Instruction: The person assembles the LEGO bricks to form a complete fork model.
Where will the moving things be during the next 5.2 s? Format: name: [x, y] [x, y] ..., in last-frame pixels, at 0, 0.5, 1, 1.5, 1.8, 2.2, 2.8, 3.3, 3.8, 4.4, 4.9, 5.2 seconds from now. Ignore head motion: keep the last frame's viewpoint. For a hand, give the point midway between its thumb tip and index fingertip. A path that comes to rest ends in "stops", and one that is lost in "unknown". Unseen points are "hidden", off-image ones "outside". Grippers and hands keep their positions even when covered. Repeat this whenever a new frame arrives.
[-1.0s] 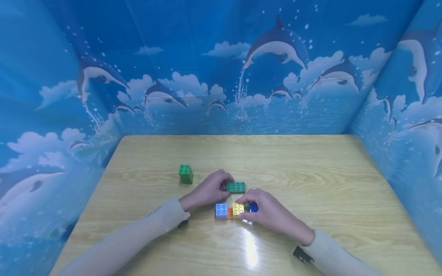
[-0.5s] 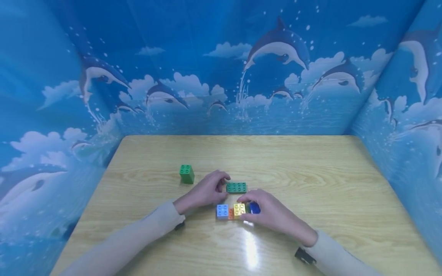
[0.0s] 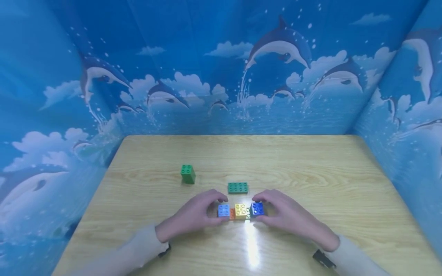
three-pronged LEGO piece with blue and yellow bricks: [240, 212] [240, 210] [239, 198] [237, 186] stops
left hand: [227, 211] [226, 211] [224, 200] [223, 188] [224, 185] [225, 184] [230, 182] [237, 182] [237, 184] [237, 183] [235, 181] [223, 184]
right hand: [255, 210] [257, 210] [256, 199] [253, 186] [254, 183] [253, 182] [248, 180] [240, 180] stops

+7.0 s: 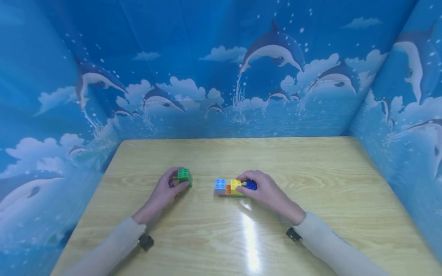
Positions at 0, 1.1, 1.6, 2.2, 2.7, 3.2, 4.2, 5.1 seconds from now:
tall green 2x2 LEGO stack: [184, 178] [199, 197] [217, 205] [235, 211] stops
left hand: [185, 175] [200, 198] [219, 207] [236, 213] [238, 213] [214, 205] [218, 187] [219, 186]
right hand: [236, 186] [235, 186] [235, 186] [236, 186] [236, 185] [240, 183] [251, 190] [252, 187]

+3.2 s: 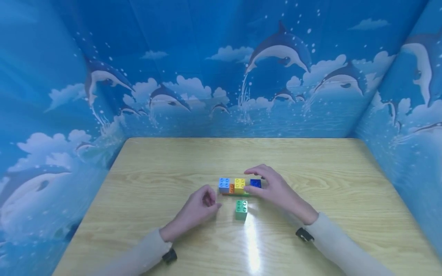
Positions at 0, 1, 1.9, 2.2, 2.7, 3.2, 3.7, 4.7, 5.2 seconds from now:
three-pronged LEGO piece with blue and yellow bricks: [240, 186] [240, 186] [240, 184] [240, 181] [242, 183] [244, 191] [243, 195] stops
flat green 2x4 LEGO brick: [240, 195] [240, 195] [240, 194] [240, 192] [242, 196] [243, 204] [243, 208] stops
left hand: [218, 204] [222, 186] [223, 185] [222, 181] [222, 181] [222, 190] [221, 194] [221, 196] [221, 198]
right hand: [244, 182] [255, 189] [256, 187] [258, 183] [261, 182] [264, 190] [265, 195] [266, 201] [266, 201]

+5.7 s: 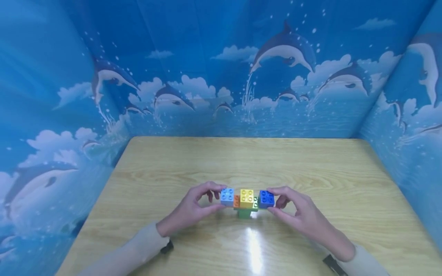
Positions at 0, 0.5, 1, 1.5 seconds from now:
three-pronged LEGO piece with blue and yellow bricks: [247, 199] [246, 198] [247, 192] [244, 188]
flat green 2x4 LEGO brick: [246, 209] [245, 209] [247, 205] [245, 200]
left hand: [224, 198] [223, 199] [224, 194] [227, 188]
right hand: [270, 202] [268, 203] [269, 194] [263, 187]

